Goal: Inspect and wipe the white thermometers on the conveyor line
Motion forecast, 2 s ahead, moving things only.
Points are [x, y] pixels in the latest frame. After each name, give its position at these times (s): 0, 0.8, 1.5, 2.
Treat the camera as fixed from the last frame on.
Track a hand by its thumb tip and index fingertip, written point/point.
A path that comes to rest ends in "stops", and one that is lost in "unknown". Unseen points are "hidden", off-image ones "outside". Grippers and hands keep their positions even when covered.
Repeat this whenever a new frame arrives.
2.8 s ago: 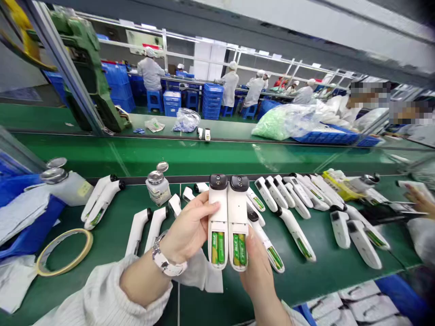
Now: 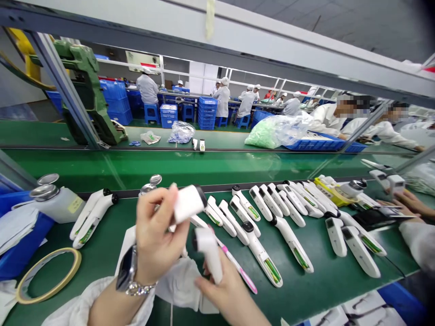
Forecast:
white infrared thermometer: [182, 208] [199, 229] [214, 235] [218, 238]
white infrared thermometer: [209, 254] [319, 268] [329, 278] [278, 230]
white wiping cloth: [181, 283] [224, 251] [243, 255] hidden
left hand: [183, 212]/[174, 190] [204, 235]/[216, 219] [202, 234]/[224, 225] [204, 237]/[223, 221]
right hand: [203, 276]/[206, 266] [239, 234]/[258, 239] [255, 240]/[267, 247] [241, 230]/[246, 224]

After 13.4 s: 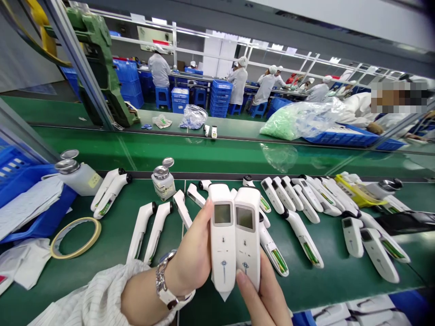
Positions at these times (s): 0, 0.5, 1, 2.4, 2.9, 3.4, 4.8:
white infrared thermometer: [223, 237] [229, 229] [233, 231] [223, 229] [224, 229] [226, 230] [228, 229]
white infrared thermometer: hidden hidden [247, 233] [244, 232] [243, 232] [244, 232] [268, 238]
left hand: [214, 197]/[239, 198] [238, 216]/[241, 200] [241, 217]/[235, 200] [236, 214]/[235, 202] [236, 214]/[236, 209] [225, 206]/[233, 206] [232, 210]/[236, 206]

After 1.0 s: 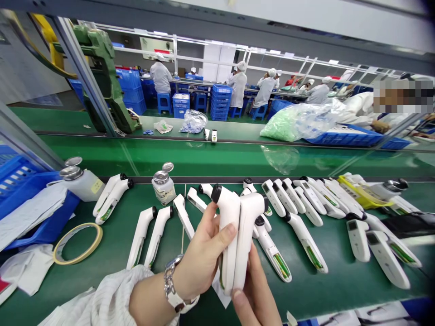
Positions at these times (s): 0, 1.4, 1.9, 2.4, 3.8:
white infrared thermometer: [229, 235] [220, 233] [221, 233] [223, 234] [225, 233]
white infrared thermometer: [245, 237] [242, 236] [241, 236] [242, 236] [266, 242]
left hand: [237, 221]/[232, 204] [232, 218]/[232, 205] [233, 217]/[233, 213] [222, 209]/[230, 209] [229, 214]/[233, 209]
right hand: [237, 282]/[244, 244] [230, 264]/[236, 236] [233, 258]/[241, 230] [252, 253]/[243, 228] [258, 257]/[256, 243]

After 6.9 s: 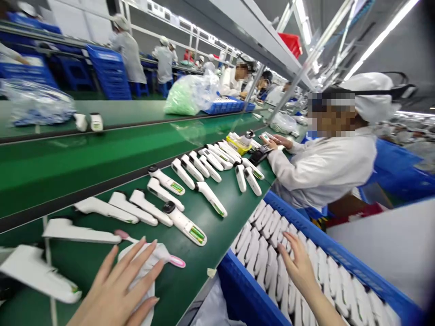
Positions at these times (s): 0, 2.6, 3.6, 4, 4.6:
white infrared thermometer: [186, 224] [95, 276] [84, 289] [77, 288] [86, 288]
white infrared thermometer: [212, 199] [124, 258] [134, 254] [76, 304] [86, 305]
left hand: [147, 292]/[164, 264] outside/[58, 239] outside/[55, 258] [40, 323]/[64, 265] [55, 315]/[74, 265]
right hand: [281, 244]/[281, 234] [139, 285]/[119, 309] [135, 309]/[137, 274] outside/[116, 267] [121, 306]/[108, 262]

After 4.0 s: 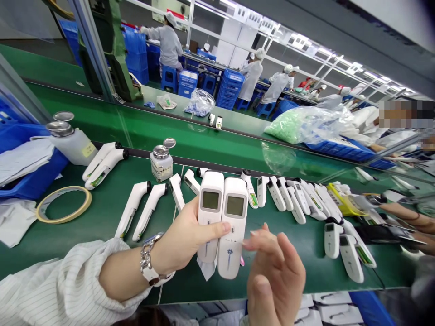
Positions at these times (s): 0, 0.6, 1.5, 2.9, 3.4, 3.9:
white infrared thermometer: [209, 217] [210, 221] [206, 215] [216, 218] [201, 194] [199, 201]
white infrared thermometer: [232, 227] [231, 233] [226, 224] [228, 225] [201, 201] [206, 205]
white wiping cloth: [207, 267] [207, 267] [207, 267] [207, 267] [207, 267] [218, 237]
left hand: [235, 223]/[228, 203] [234, 224]/[228, 206] [226, 209]/[224, 196] [226, 206]/[228, 199] [214, 190]/[204, 176] [195, 171]/[214, 179]
right hand: [264, 262]/[283, 228] [248, 250]/[263, 220] [241, 238]/[231, 220] [225, 253]/[235, 221] unknown

